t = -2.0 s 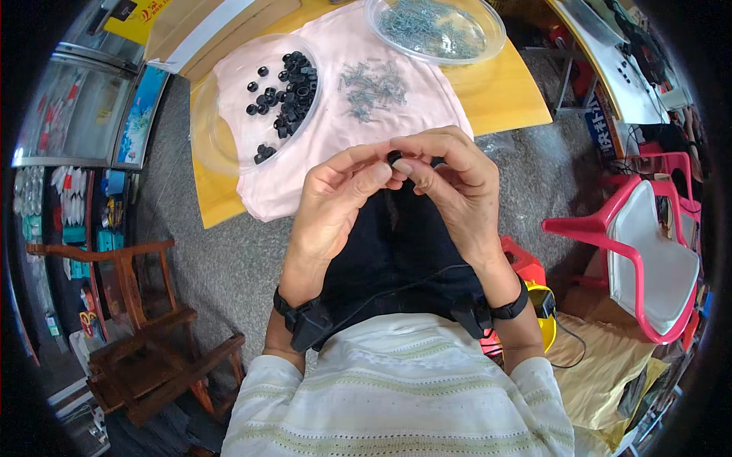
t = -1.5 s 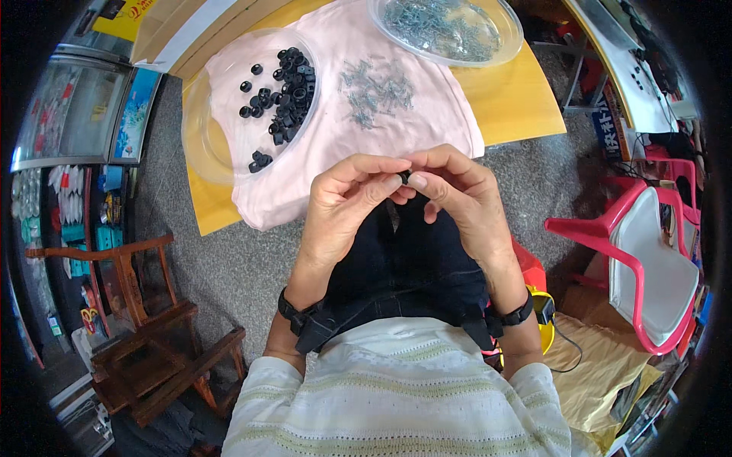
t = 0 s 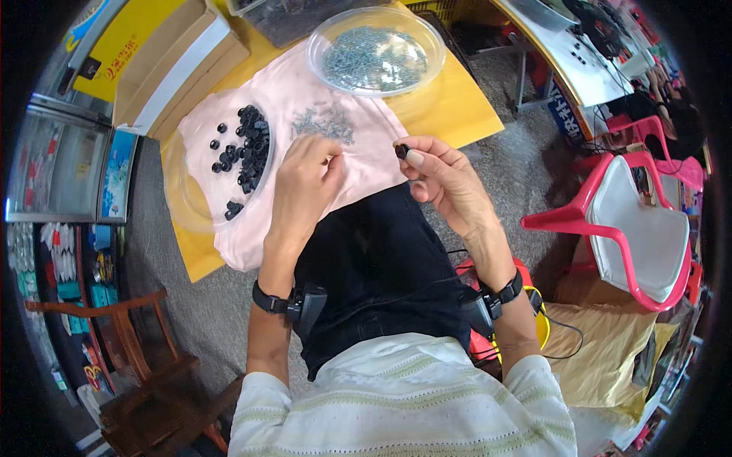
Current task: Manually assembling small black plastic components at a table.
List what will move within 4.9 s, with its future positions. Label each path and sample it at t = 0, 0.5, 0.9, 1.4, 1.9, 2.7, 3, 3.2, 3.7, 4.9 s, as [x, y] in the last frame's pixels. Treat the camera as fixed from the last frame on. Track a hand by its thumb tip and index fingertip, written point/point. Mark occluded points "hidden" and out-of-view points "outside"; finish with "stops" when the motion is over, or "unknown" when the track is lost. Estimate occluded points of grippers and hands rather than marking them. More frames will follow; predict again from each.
small black plastic plug: [401, 151] [405, 157] [393, 165] [382, 173] [377, 162] [377, 152] [392, 172] [400, 195] [411, 197] [384, 157]
small metal spring: hidden [385, 169] [379, 169] hidden hidden hidden [381, 175] [388, 200] [399, 198] [374, 159]
round black plastic cap: hidden hidden hidden hidden hidden [226, 181] [328, 196] [361, 205] [376, 210] [357, 171]
left hand: [336, 159]/[335, 153] [374, 176]/[370, 157] [370, 182]/[365, 167] [365, 185]/[364, 174] [280, 193]/[269, 167] [230, 192]/[219, 177] [332, 214]/[325, 187] [368, 223]/[361, 193] [375, 223]/[370, 199] [356, 185]/[344, 162]
right hand: [413, 155]/[398, 145] [420, 161]/[401, 154] [406, 167]/[390, 161] [395, 176]/[379, 170] [383, 166]/[379, 158] [390, 153]/[375, 148] [407, 176]/[391, 165] [411, 202]/[396, 185] [427, 204]/[408, 191] [398, 161]/[381, 154]

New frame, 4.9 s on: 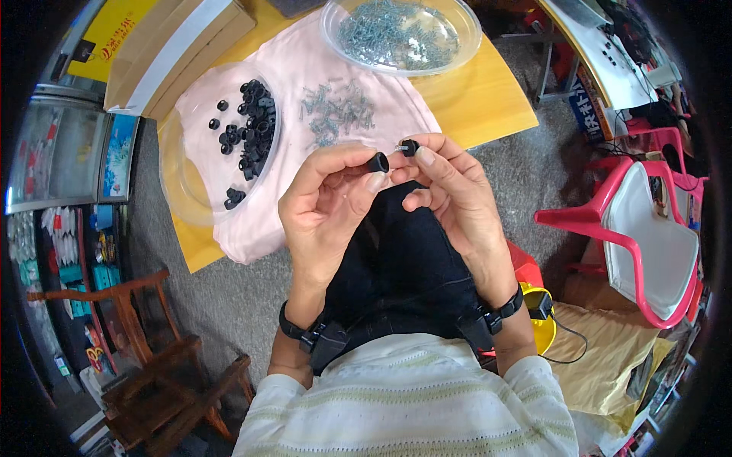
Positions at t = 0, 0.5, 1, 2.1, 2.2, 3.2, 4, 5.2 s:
small black plastic plug: [409, 147] [386, 152] [385, 167] [393, 184] [392, 184] hidden hidden hidden
small metal spring: [398, 149] [373, 153] hidden hidden hidden hidden hidden hidden
round black plastic cap: [379, 162] [357, 157] [370, 168] [383, 186] [383, 186] [371, 169] [381, 207] hidden
left hand: [376, 179]/[364, 151] [351, 172]/[344, 146] [366, 185]/[355, 157] [377, 200]/[373, 187] [377, 200]/[374, 187] [372, 186]/[359, 171] [380, 221]/[367, 210] [209, 159]/[207, 153]
right hand: [426, 154]/[406, 143] [398, 161]/[393, 146] [392, 181]/[398, 167] [404, 202]/[408, 184] [404, 203]/[408, 183] [382, 190]/[380, 152] [393, 226]/[396, 201] outside

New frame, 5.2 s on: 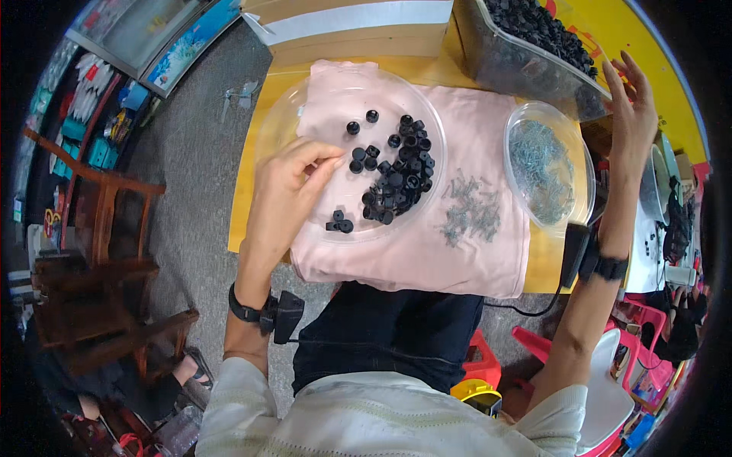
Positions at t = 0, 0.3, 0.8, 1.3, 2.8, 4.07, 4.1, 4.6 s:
small black plastic plug: hidden hidden hidden hidden [473, 303] [485, 264] stops
left hand: [333, 163]/[332, 153] [373, 173]/[379, 162] [368, 180]/[376, 165] [406, 167]/[414, 151] [448, 310]/[468, 289] [436, 235]/[446, 227] [437, 236]/[447, 228] [438, 229]/[443, 212]
right hand: [608, 65]/[617, 56] [563, 192]/[568, 172] [509, 263]/[514, 248] [500, 278]/[503, 266] [484, 312]/[469, 295] [486, 273]/[495, 271] [486, 274]/[496, 271] [492, 269]/[498, 270]

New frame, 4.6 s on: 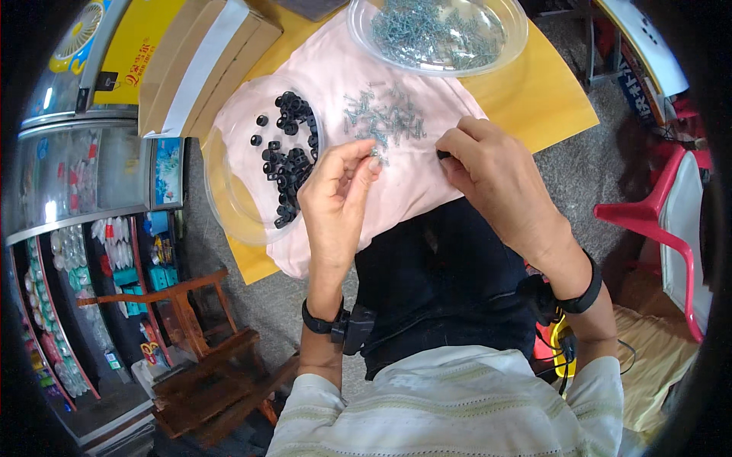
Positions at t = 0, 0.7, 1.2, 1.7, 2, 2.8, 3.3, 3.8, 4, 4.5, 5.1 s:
small black plastic plug: [443, 154] hidden hidden [442, 148] [447, 145] [445, 189] [443, 200] [444, 212] [445, 227] [447, 158] [440, 172]
small metal spring: [375, 152] [377, 162] [376, 182] [375, 202] [391, 211] [431, 208] hidden hidden hidden hidden hidden
left hand: [369, 161]/[363, 143] [371, 170]/[361, 143] [374, 171]/[373, 156] [375, 214]/[367, 192] [387, 220]/[380, 201] [420, 216]/[418, 201] [418, 225]/[419, 209] [421, 228]/[419, 213] [426, 237]/[424, 223] [280, 167]/[279, 154] [294, 164]/[284, 145]
right hand: [454, 160]/[462, 156] [393, 164]/[398, 158] [409, 156]/[413, 146] [457, 157]/[451, 140] [461, 153]/[452, 137] [465, 195]/[440, 178] [459, 201]/[438, 189] [457, 219]/[443, 199] [450, 229]/[439, 208] [452, 168]/[448, 152] [445, 184]/[441, 163]

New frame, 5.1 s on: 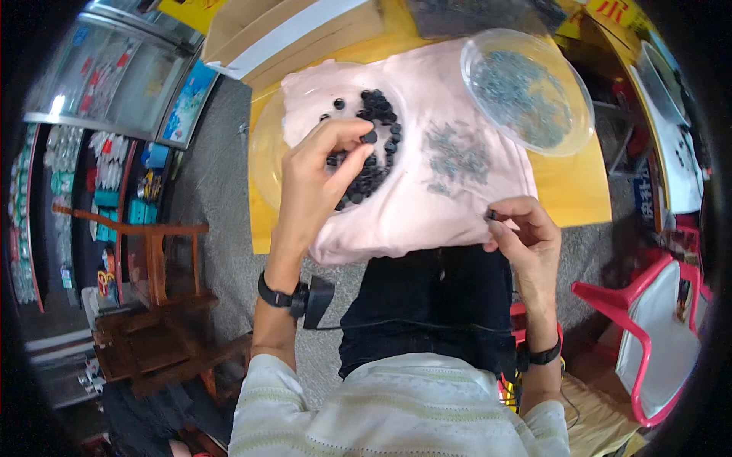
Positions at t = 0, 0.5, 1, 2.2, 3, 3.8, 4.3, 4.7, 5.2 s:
small black plastic plug: [491, 215] [480, 256] [476, 283] [475, 244] [472, 241] hidden hidden hidden hidden
small metal spring: hidden [467, 255] [462, 285] [466, 244] hidden hidden hidden hidden hidden
round black plastic cap: [368, 136] [446, 232] [457, 256] [453, 239] [459, 237] [475, 248] [486, 239] [534, 153] hidden
left hand: [367, 156]/[367, 134] [437, 244]/[439, 216] [447, 271]/[445, 249] [445, 252]/[445, 224] [449, 249]/[454, 222] [466, 264]/[461, 246] [482, 257]/[471, 231] [410, 224]/[400, 195] [334, 149]/[336, 135]
right hand: [491, 225]/[494, 207] [479, 267]/[483, 248] [474, 293]/[480, 272] [479, 258]/[484, 236] [481, 253]/[481, 231] [474, 264]/[494, 236] [477, 253]/[495, 227] [522, 168]/[532, 138] outside

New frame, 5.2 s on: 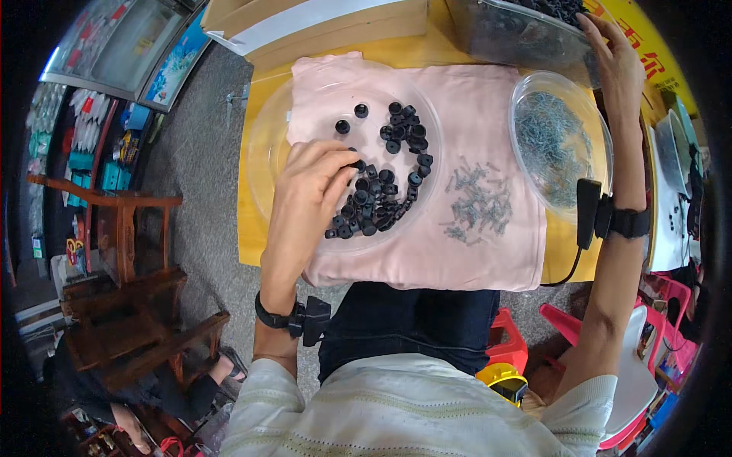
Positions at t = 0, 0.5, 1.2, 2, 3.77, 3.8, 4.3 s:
left hand: [347, 171]/[350, 155] [389, 156]/[391, 140] [381, 152]/[375, 137] [383, 159]/[392, 144] [464, 239]/[469, 231] stops
right hand: [579, 21]/[586, 10] [555, 165]/[563, 133] [498, 256]/[502, 234] [494, 274]/[497, 257] [515, 271]/[507, 252] [519, 271]/[509, 252] [509, 259]/[517, 253]

